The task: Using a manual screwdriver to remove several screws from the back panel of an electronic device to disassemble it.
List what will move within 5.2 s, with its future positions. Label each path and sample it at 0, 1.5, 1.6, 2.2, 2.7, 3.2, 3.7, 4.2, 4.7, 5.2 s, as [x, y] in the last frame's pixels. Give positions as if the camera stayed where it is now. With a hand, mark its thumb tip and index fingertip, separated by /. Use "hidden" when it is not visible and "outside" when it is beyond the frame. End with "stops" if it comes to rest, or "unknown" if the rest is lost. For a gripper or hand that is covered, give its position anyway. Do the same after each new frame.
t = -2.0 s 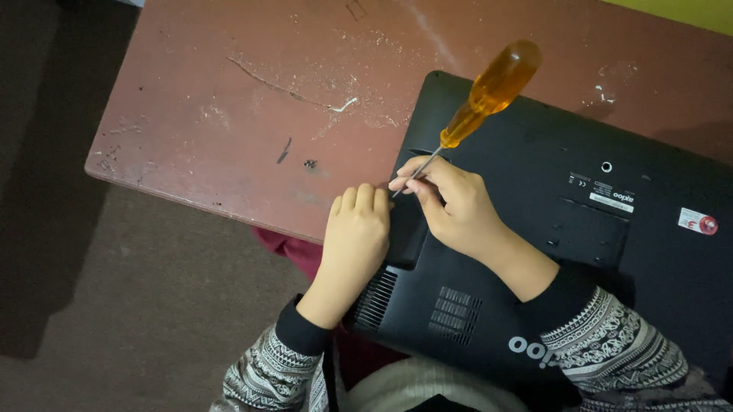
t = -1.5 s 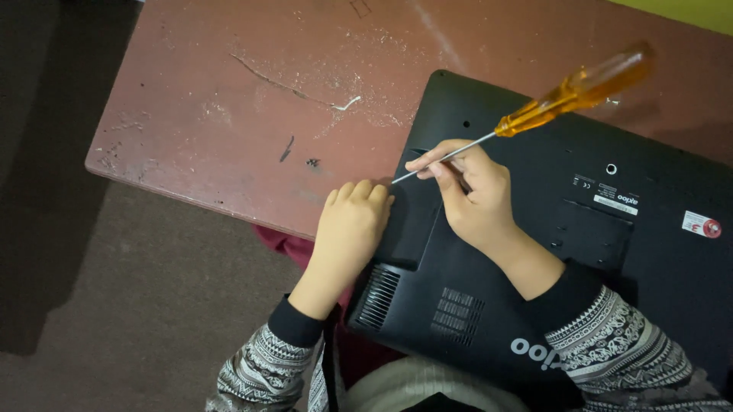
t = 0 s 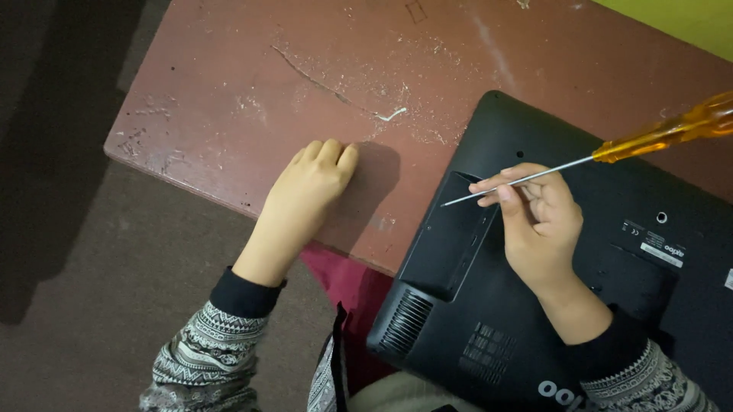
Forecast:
screwdriver with orange handle: [605, 153] [588, 148] [588, 148] [583, 149] [582, 150] [590, 148] [589, 148] [586, 144] [579, 144] [604, 146]
small black screw: hidden [303, 153] [299, 154] [335, 164] [344, 169] hidden hidden hidden hidden hidden
left hand: [326, 178]/[347, 159] [299, 158]/[295, 153] [293, 156]/[291, 148] [333, 163]/[333, 160] [337, 166]/[343, 166] [328, 164]/[338, 160] [334, 165]/[334, 163] [337, 155]/[340, 160] [335, 159]/[339, 164] [340, 184]/[346, 171]
right hand: [502, 184]/[501, 174] [491, 186]/[489, 177] [491, 187]/[489, 177] [489, 187]/[485, 177] [489, 188]/[486, 178] [492, 188]/[490, 176] [492, 186]/[490, 176] [492, 185]/[490, 175] [489, 186]/[486, 176] [506, 181]/[504, 173]

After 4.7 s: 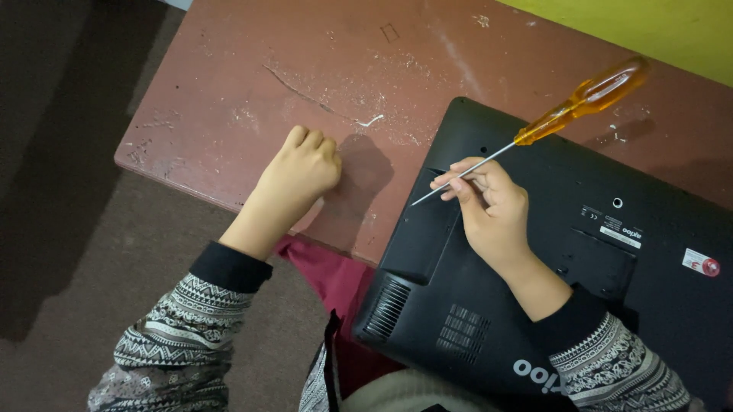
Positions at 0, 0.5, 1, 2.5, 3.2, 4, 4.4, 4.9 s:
screwdriver with orange handle: [525, 136] [545, 137] [681, 110] [531, 202] [512, 242] [436, 283] [404, 284] [423, 298]
black Axioo all-in-one computer: [574, 267] [574, 267] [593, 278] hidden [590, 247] stops
left hand: [320, 163]/[324, 167] [324, 183]/[329, 171] [406, 308]/[419, 285] unknown
right hand: [453, 177]/[449, 169] [466, 172]/[465, 165] [577, 119]/[579, 115] [460, 239]/[460, 236] [435, 265]/[430, 265] [390, 293]/[380, 287] [396, 293]/[403, 296] [392, 304]/[385, 289]

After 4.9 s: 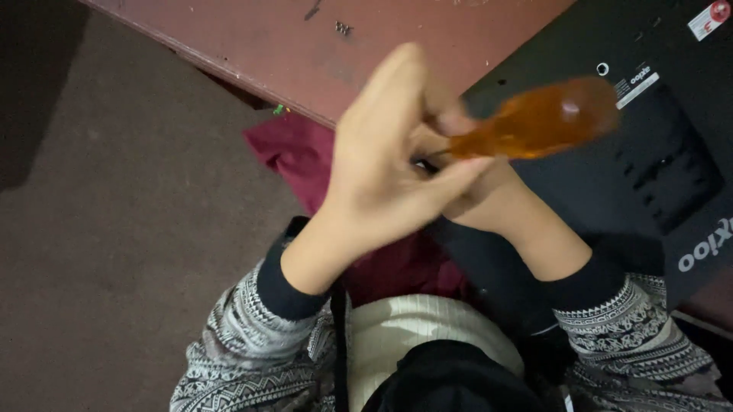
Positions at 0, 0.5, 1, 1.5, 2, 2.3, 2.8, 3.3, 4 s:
screwdriver with orange handle: [467, 144] [447, 158] [452, 155] [412, 156] [457, 108] [453, 127] [451, 158] [504, 99] [469, 152]
left hand: [493, 139]/[468, 130] [458, 163]/[485, 104] [465, 175]/[434, 140] [413, 145]/[389, 158] [345, 140]/[344, 137] [337, 150]/[341, 150] [392, 164]/[393, 157] [392, 190]/[366, 158] [391, 176]/[378, 151]
right hand: [412, 175]/[406, 156] [447, 157]/[455, 147] [418, 160]/[414, 153] [397, 174]/[401, 150] [388, 164]/[393, 116] [414, 143]/[399, 126] [404, 161]/[399, 125] [404, 142]/[408, 136] [399, 156]/[389, 153]

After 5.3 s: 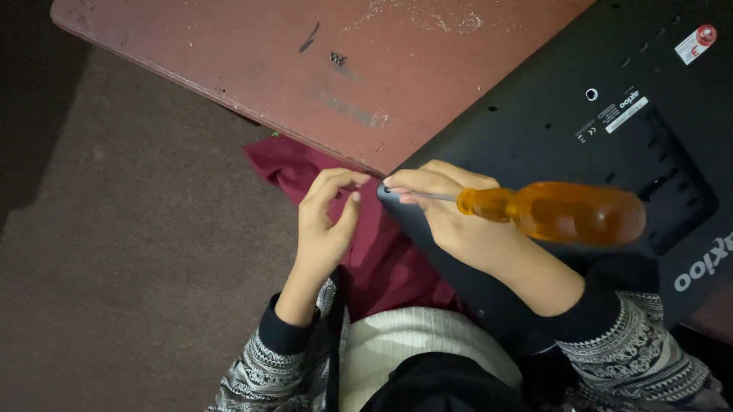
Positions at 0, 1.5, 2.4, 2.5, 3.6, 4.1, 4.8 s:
screwdriver with orange handle: [473, 201] [459, 206] [474, 177] [476, 170] [563, 167] [550, 123] [550, 105]
small black screw: [387, 190] [387, 190] [387, 190] [387, 193] [377, 172] [324, 57] hidden
left hand: [359, 192]/[368, 178] [378, 196]/[382, 181] [378, 202]/[381, 183] [378, 202]/[381, 182] [362, 167]/[363, 163] [303, 60]/[305, 63] [311, 44]/[327, 13]
right hand: [402, 193]/[389, 186] [389, 198]/[388, 193] [402, 188]/[397, 185] [405, 187]/[394, 174] [441, 165]/[435, 162] [448, 146]/[446, 140] [449, 146]/[445, 131]

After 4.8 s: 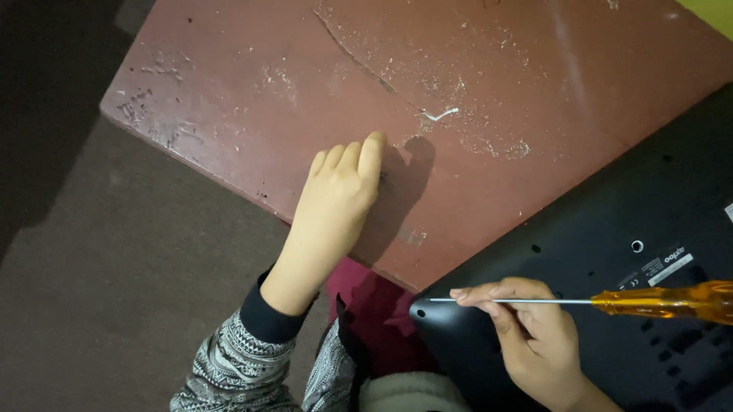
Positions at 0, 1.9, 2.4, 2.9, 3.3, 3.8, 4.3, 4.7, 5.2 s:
screwdriver with orange handle: [607, 302] hidden outside [595, 353] outside [579, 399] [565, 367] [609, 409] [535, 405]
black Axioo all-in-one computer: [659, 298] [658, 321] stops
left hand: [357, 171]/[377, 145] [482, 395]/[422, 315] [450, 368]/[419, 319] outside/[533, 393] outside outside outside outside outside

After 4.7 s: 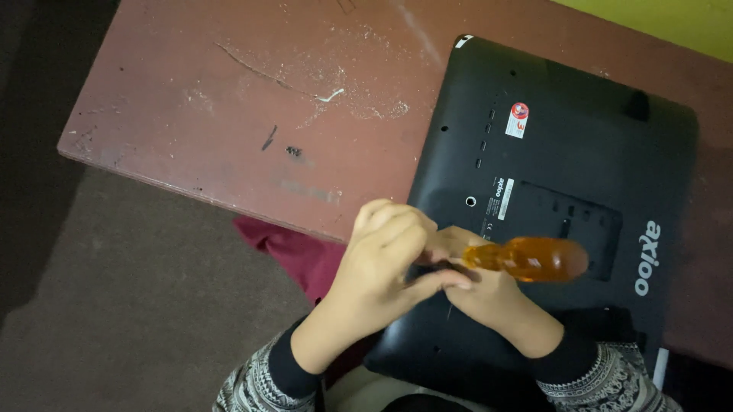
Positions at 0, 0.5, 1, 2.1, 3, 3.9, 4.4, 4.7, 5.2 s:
screwdriver with orange handle: [474, 256] [436, 284] [452, 247] [479, 243] [544, 236] [546, 193] [545, 191] [596, 175] [646, 97]
black Axioo all-in-one computer: [539, 216] [539, 216] [539, 216] [539, 216] [539, 216] [539, 216] [539, 216] [539, 216] [553, 211]
small black screw: hidden hidden hidden hidden [401, 253] [288, 146] hidden hidden hidden
left hand: [468, 281]/[435, 257] [445, 267]/[436, 262] [439, 246]/[433, 245] [360, 234]/[367, 228] [397, 253]/[395, 251] [276, 143]/[276, 136] [274, 150]/[273, 142] [312, 206]/[323, 211] [485, 342]/[504, 336]
right hand: [429, 263]/[424, 259] [432, 256]/[423, 249] [421, 251]/[420, 246] [424, 248]/[417, 244] [436, 247]/[437, 243] [453, 233]/[447, 224] [453, 230]/[450, 222] [540, 200]/[532, 194] [553, 120]/[558, 122]

